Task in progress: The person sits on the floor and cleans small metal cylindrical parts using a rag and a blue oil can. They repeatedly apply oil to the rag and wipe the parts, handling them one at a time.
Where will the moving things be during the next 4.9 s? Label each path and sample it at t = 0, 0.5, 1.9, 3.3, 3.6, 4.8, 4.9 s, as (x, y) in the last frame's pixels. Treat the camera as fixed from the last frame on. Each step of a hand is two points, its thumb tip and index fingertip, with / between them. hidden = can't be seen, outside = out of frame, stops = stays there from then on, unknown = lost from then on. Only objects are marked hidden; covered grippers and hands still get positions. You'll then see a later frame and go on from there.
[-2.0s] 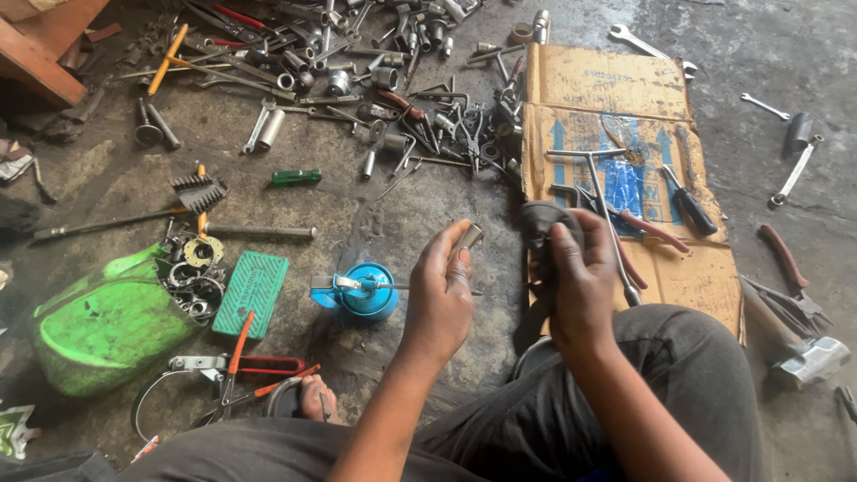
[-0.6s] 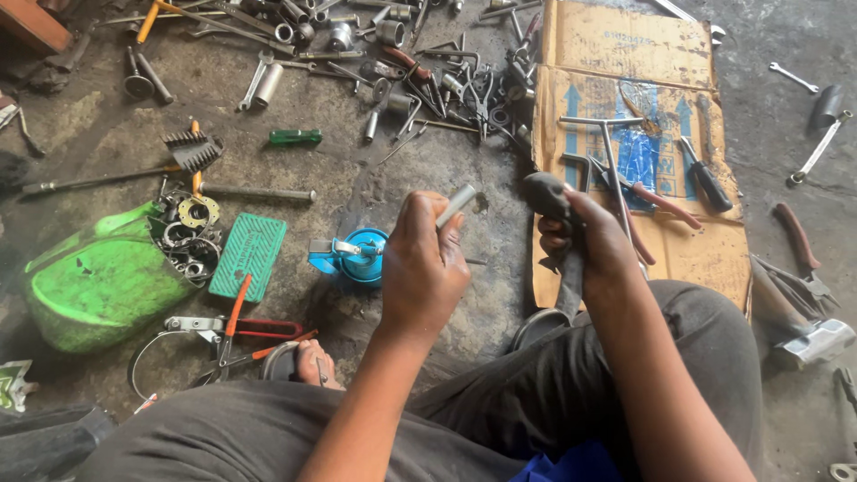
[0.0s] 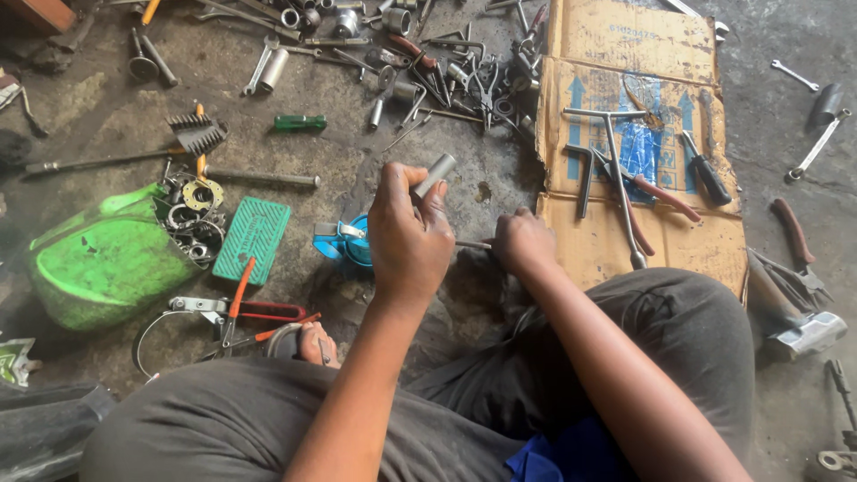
slim silver socket: (434, 175) (425, 162) outside (484, 305) (508, 281) hidden hidden
dark grey rag: (509, 274) (491, 321) stops
blue cloth: (562, 455) (562, 455) outside (494, 326) (522, 306) (473, 285) (473, 285)
left hand: (440, 185)/(421, 177) (429, 171)/(410, 169) outside (469, 289)/(480, 278) (514, 320)/(498, 322) (430, 291)/(464, 282) (432, 289)/(466, 281)
right hand: (487, 239)/(501, 234) (578, 405)/(590, 399) outside (531, 281)/(500, 275) (553, 260)/(534, 225) (488, 272)/(491, 252) (491, 274)/(492, 250)

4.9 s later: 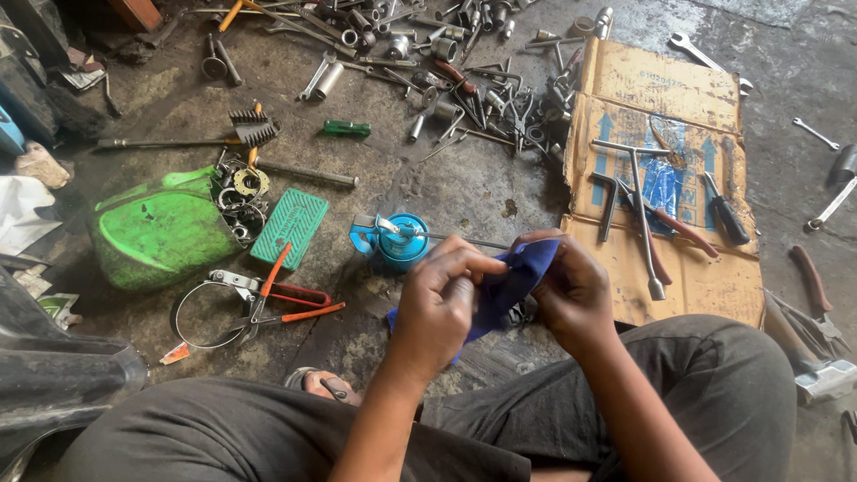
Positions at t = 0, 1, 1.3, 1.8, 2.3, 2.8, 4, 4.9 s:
blue cloth: (502, 284) (514, 287) (512, 293) (518, 282) (498, 308) (514, 299) (489, 298) (507, 282)
left hand: (468, 278)/(502, 274) (492, 267)/(485, 268) (493, 262)/(488, 264) (504, 274)/(496, 243) (467, 280)/(490, 257) (497, 281)/(498, 252) (458, 260)/(467, 256) (472, 274)/(488, 238)
right hand: (522, 274)/(525, 252) (513, 266)/(513, 260) (517, 265)/(513, 258) (538, 246)/(528, 227) (526, 251)/(519, 232) (526, 254)/(508, 246) (501, 263)/(508, 267) (520, 242)/(512, 228)

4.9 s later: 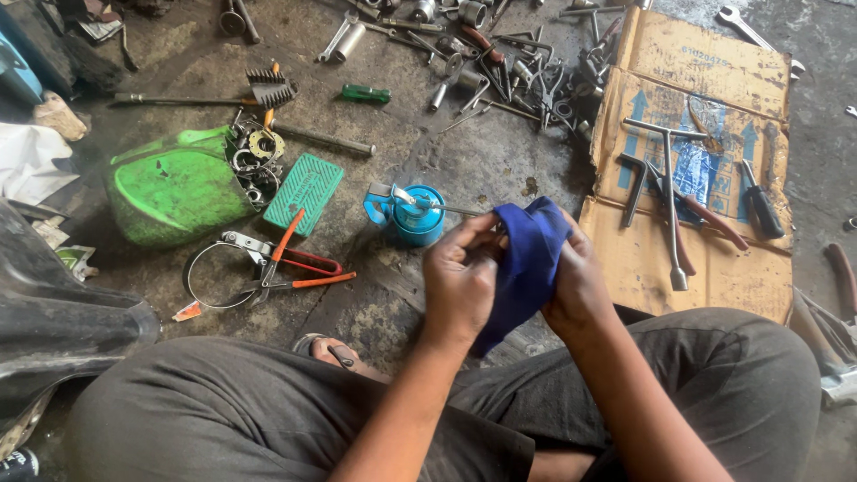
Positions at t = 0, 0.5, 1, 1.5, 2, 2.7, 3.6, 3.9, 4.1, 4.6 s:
slim silver socket: hidden (527, 214) (531, 219) hidden hidden (544, 218) (674, 205) (735, 189) (731, 195) (719, 218)
blue cloth: (525, 265) (528, 247) (523, 243) (517, 273) (508, 268) (578, 237) (649, 294) (665, 294) (600, 312) (537, 348)
left hand: (489, 254)/(507, 218) (487, 220)/(502, 221) (460, 207)/(463, 247) (505, 240)/(522, 216) (485, 227)/(489, 222) (519, 228)/(526, 203) (653, 202)/(653, 195) (711, 195)/(713, 179) (691, 171)/(692, 166) (478, 391)/(468, 344)
right hand: (541, 223)/(533, 209) (559, 232)/(569, 206) (554, 235)/(561, 205) (543, 240)/(547, 214) (511, 252)/(524, 252) (568, 232)/(574, 211) (448, 309)/(433, 282) (463, 318)/(452, 293) (462, 318)/(446, 287) (496, 310)/(479, 301)

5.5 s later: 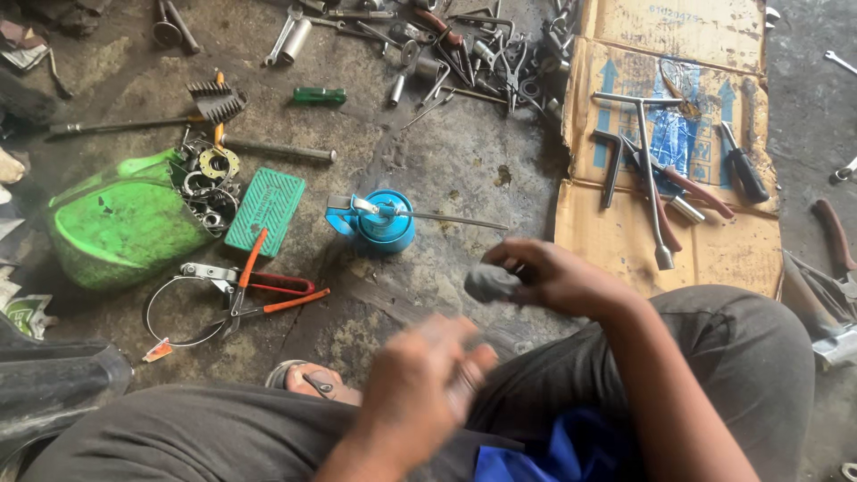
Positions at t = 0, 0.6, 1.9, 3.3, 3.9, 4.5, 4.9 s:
dark grey rag: (493, 284) (492, 312) (453, 290) (519, 208) (486, 205) (490, 200) (491, 199)
left hand: (493, 367)/(477, 334) (446, 313)/(483, 284) (448, 314)/(434, 254) (343, 207)/(344, 187) (342, 206)/(340, 183) (341, 205)/(337, 178) (341, 204)/(337, 176)
right hand: (502, 300)/(489, 267) (476, 312)/(485, 280) (456, 322)/(457, 290) (535, 189)/(522, 198) (502, 194)/(481, 204) (511, 188)/(491, 192) (512, 187)/(492, 192)

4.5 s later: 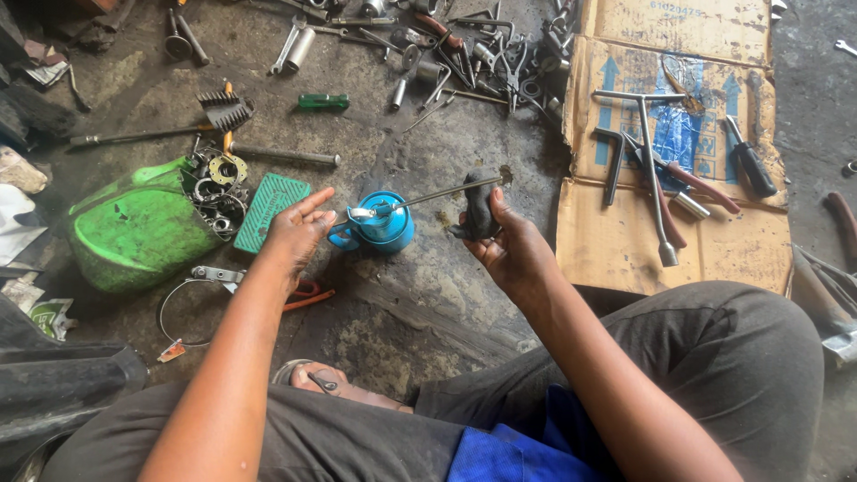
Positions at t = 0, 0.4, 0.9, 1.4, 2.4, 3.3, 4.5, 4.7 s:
dark grey rag: (478, 206) (479, 206) (480, 205) (482, 203) (579, 166) (584, 149) (572, 168) (575, 163)
wide steel socket: (428, 71) (428, 71) (428, 71) (428, 71) (428, 71) hidden (505, 163) (508, 165)
left hand: (335, 217)/(331, 191) (334, 217)/(330, 189) (335, 218)/(332, 190) (334, 218)/(333, 190) (368, 156)/(370, 146) (429, 98)/(415, 92) (508, 174)/(504, 142) (517, 179)/(505, 150)
right hand: (499, 193)/(481, 198) (501, 193)/(482, 199) (502, 192)/(484, 195) (503, 192)/(484, 198) (591, 169)/(576, 167) (594, 156)/(580, 152) (582, 179)/(573, 167) (589, 175)/(577, 161)

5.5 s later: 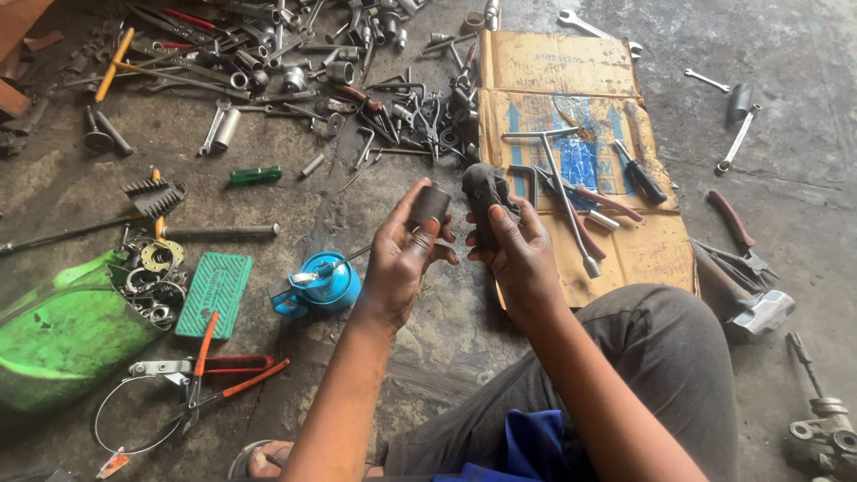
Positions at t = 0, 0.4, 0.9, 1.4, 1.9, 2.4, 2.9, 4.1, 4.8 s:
dark grey rag: (483, 201) (485, 197) (486, 201) (480, 223) (488, 211) (508, 203) (485, 215) (460, 220) (474, 214)
wide steel socket: (430, 206) (443, 210) (449, 211) (443, 215) (448, 219) (445, 215) (443, 228) (415, 210) (432, 213)
left hand: (439, 219)/(430, 179) (459, 227)/(439, 200) (451, 234)/(449, 203) (452, 238)/(442, 205) (448, 230)/(453, 210) (433, 220)/(452, 216) (436, 225)/(451, 224) (407, 212)/(428, 222) (417, 220)/(447, 229)
right hand: (499, 211)/(493, 195) (490, 218)/(499, 187) (485, 237)/(505, 195) (475, 249)/(499, 206) (480, 240)/(505, 203) (490, 228)/(521, 194) (475, 244)/(511, 202) (450, 251)/(484, 210) (459, 241)/(499, 205)

